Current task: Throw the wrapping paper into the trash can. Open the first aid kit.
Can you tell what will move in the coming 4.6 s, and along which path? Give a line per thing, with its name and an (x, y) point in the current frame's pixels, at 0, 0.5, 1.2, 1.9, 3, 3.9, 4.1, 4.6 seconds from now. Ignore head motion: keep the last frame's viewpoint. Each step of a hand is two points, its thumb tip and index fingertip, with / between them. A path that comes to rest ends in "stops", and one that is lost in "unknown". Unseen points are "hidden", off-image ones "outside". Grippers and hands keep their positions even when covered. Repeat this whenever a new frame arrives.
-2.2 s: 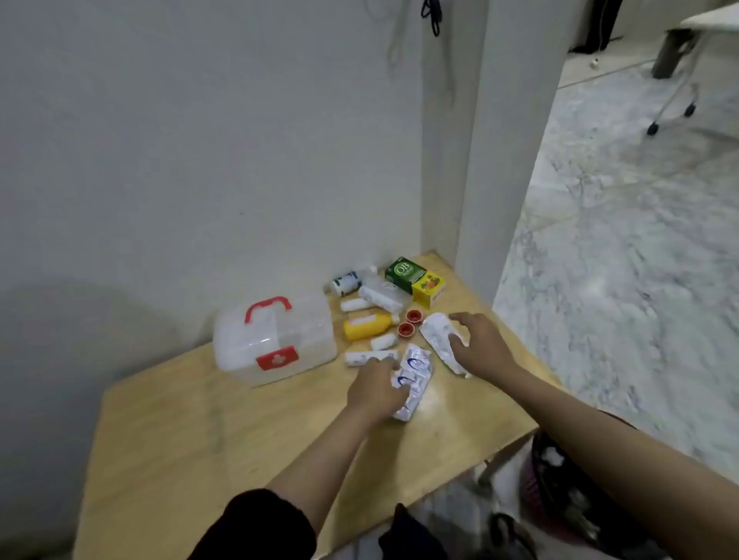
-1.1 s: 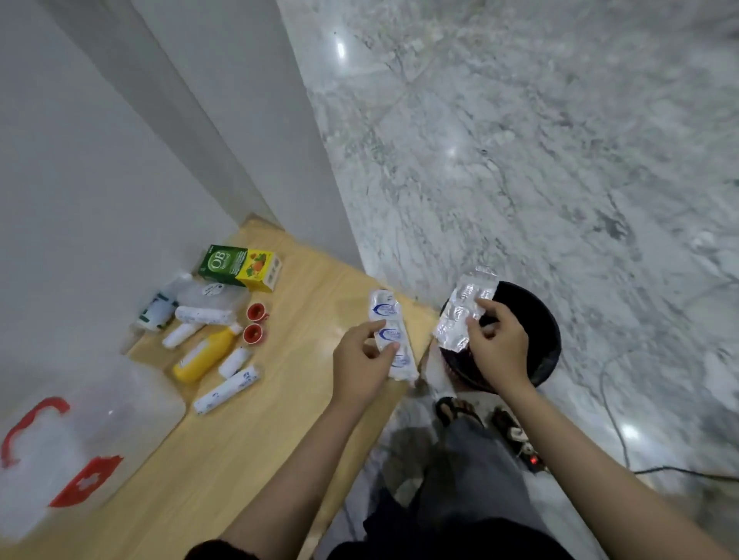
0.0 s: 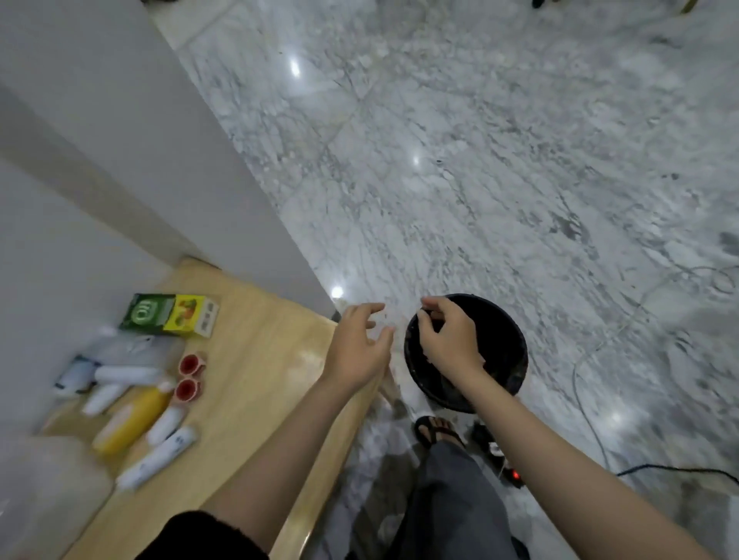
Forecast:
translucent first aid kit with red handle: (40, 502) (40, 502) (40, 502) outside outside outside stops
green and yellow medicine box: (171, 314) (171, 314) (171, 314) (171, 314) (171, 314) (171, 314) (171, 314) (144, 336)
left hand: (390, 324)/(381, 303) outside/(19, 539) outside outside outside outside outside outside
right hand: (421, 308)/(422, 298) (67, 469)/(51, 458) outside outside outside outside (59, 386)/(43, 368) (175, 341)/(161, 328)

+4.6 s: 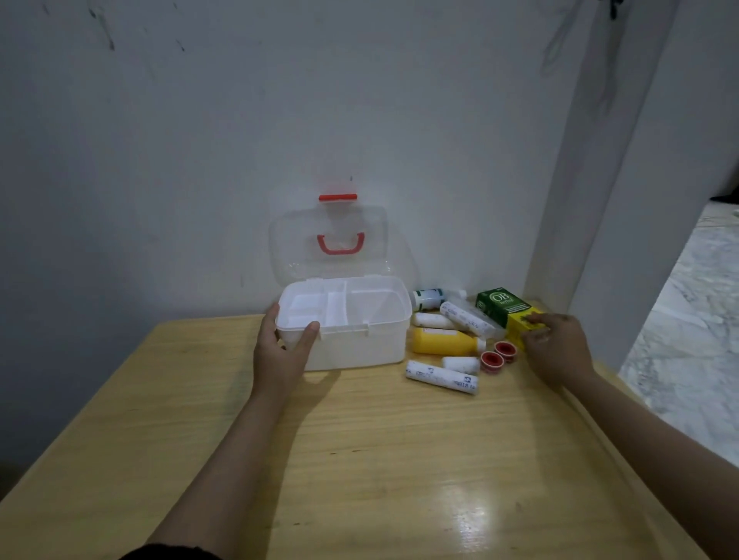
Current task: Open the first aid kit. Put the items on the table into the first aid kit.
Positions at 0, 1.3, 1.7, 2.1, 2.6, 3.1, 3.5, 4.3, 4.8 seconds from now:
green and yellow medicine box: (510, 314) (356, 312) stops
clear plastic bottle: (475, 314) (475, 314) (475, 314) (475, 314) (478, 311) (466, 303) (440, 264) (364, 304) (357, 311)
right hand: (532, 333)/(527, 320) (362, 321)/(356, 312) (362, 315)/(358, 295) (472, 311)/(480, 302) (489, 336)/(494, 326) (481, 321)/(486, 310) (464, 262)/(466, 255) (367, 295)/(373, 291) (354, 315)/(362, 303)

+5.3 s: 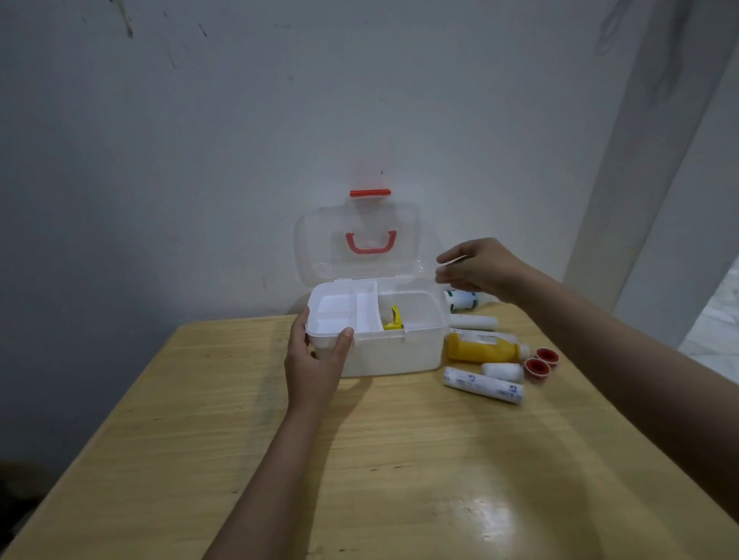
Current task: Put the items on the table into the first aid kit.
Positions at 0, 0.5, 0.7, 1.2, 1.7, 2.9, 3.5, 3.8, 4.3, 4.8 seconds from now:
pair of red tape rolls: (542, 364) (537, 367) (537, 370) (541, 352) (367, 279) (333, 298) stops
right hand: (439, 275)/(439, 264) (545, 370)/(537, 365) (547, 372)/(537, 370) (534, 365)/(534, 359) (355, 290)/(364, 286) (476, 310)/(475, 305) (499, 329)/(495, 313) (488, 325)/(482, 317) (489, 332)/(470, 314) (488, 332)/(470, 323)

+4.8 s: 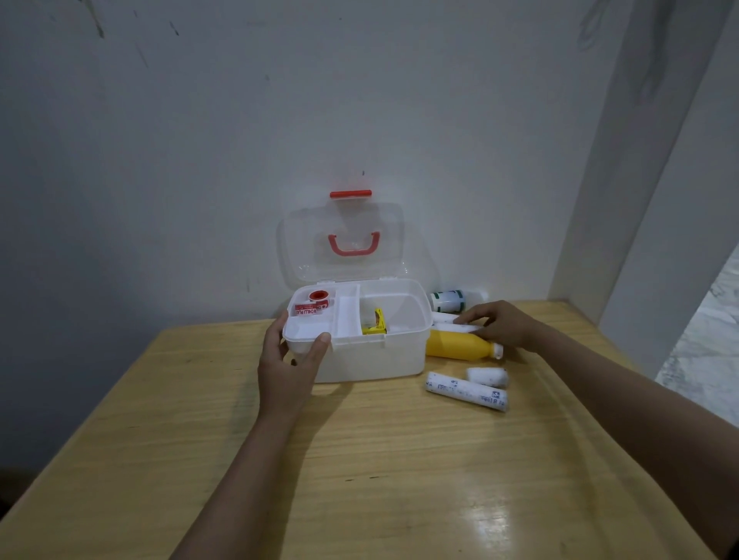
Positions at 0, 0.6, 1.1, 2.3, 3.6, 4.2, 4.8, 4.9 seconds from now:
pair of white wrapped gauze rolls: (456, 322) (460, 272) (403, 303) stops
long wrapped bandage roll: (465, 391) (465, 391) (465, 391) (465, 391) (456, 326) (346, 307) (344, 314) (344, 314)
left hand: (322, 337)/(289, 308) (323, 336)/(289, 309) (324, 336)/(289, 309) (324, 337)/(290, 310) (329, 327)/(300, 297) stops
right hand: (475, 336)/(456, 326) (481, 288)/(476, 268) (421, 295)/(409, 289) (421, 289)/(415, 267) (477, 338)/(474, 320) (366, 284)/(347, 279) (421, 291)/(411, 282) (452, 317)/(444, 309)

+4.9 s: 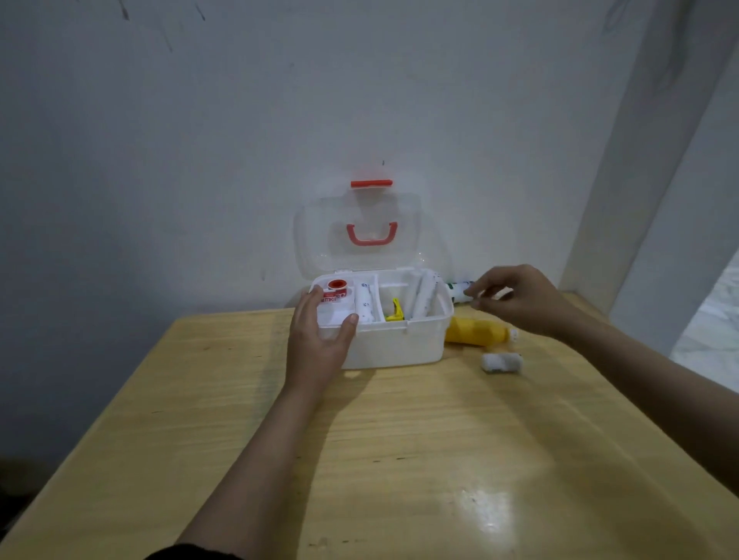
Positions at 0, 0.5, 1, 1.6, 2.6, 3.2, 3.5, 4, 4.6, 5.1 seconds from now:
small white bandage roll: (501, 363) (501, 363) (440, 291) (332, 314) stops
yellow bottle with white cap: (479, 333) (479, 333) (479, 333) hidden (480, 333) (476, 271) (413, 300) (394, 311) stops
right hand: (474, 305)/(468, 298) (511, 366)/(507, 360) (451, 298)/(446, 287) (357, 301)/(340, 297) (505, 342)/(500, 329) (508, 268)/(511, 249) (428, 283)/(428, 266) (393, 304)/(389, 286) (487, 292)/(490, 277) (491, 306)/(493, 298)

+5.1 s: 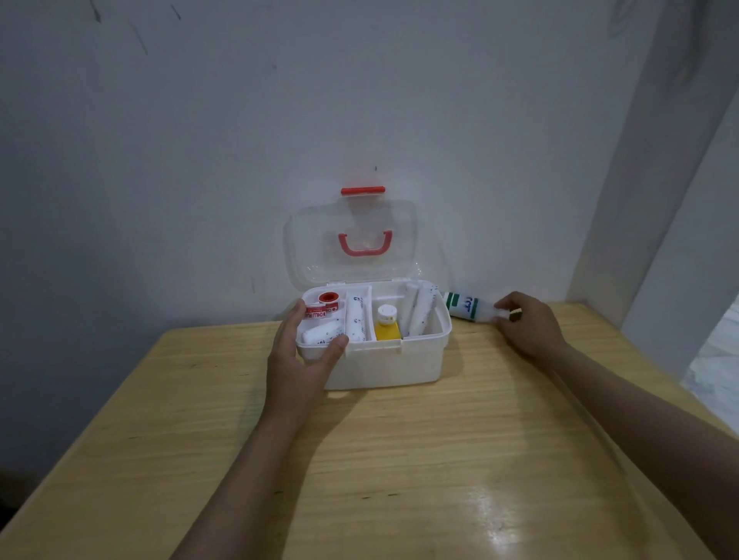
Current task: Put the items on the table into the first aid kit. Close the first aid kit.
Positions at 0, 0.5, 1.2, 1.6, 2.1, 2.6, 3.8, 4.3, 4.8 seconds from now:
translucent first aid kit with red handle: (373, 319) (373, 319) (373, 319) (373, 319) (371, 314) (374, 333) (371, 335) (369, 334) (365, 313)
white bottle with green label: (473, 308) (487, 276) (427, 322) (423, 318) (423, 318) (423, 318) hidden hidden hidden
left hand: (341, 338)/(306, 298) (342, 337)/(306, 300) (343, 337)/(305, 301) (343, 338)/(305, 300) (343, 337)/(301, 298) (335, 308)/(301, 270) (334, 317)/(330, 294) (335, 317)/(330, 295) (334, 292)/(329, 278)
right hand: (493, 318)/(495, 309) (513, 265)/(519, 248) (425, 316)/(420, 298) (420, 227)/(429, 206) (415, 215)/(432, 217) (420, 325)/(430, 296) (375, 347)/(386, 301) (377, 343)/(386, 305) (368, 319)/(379, 281)

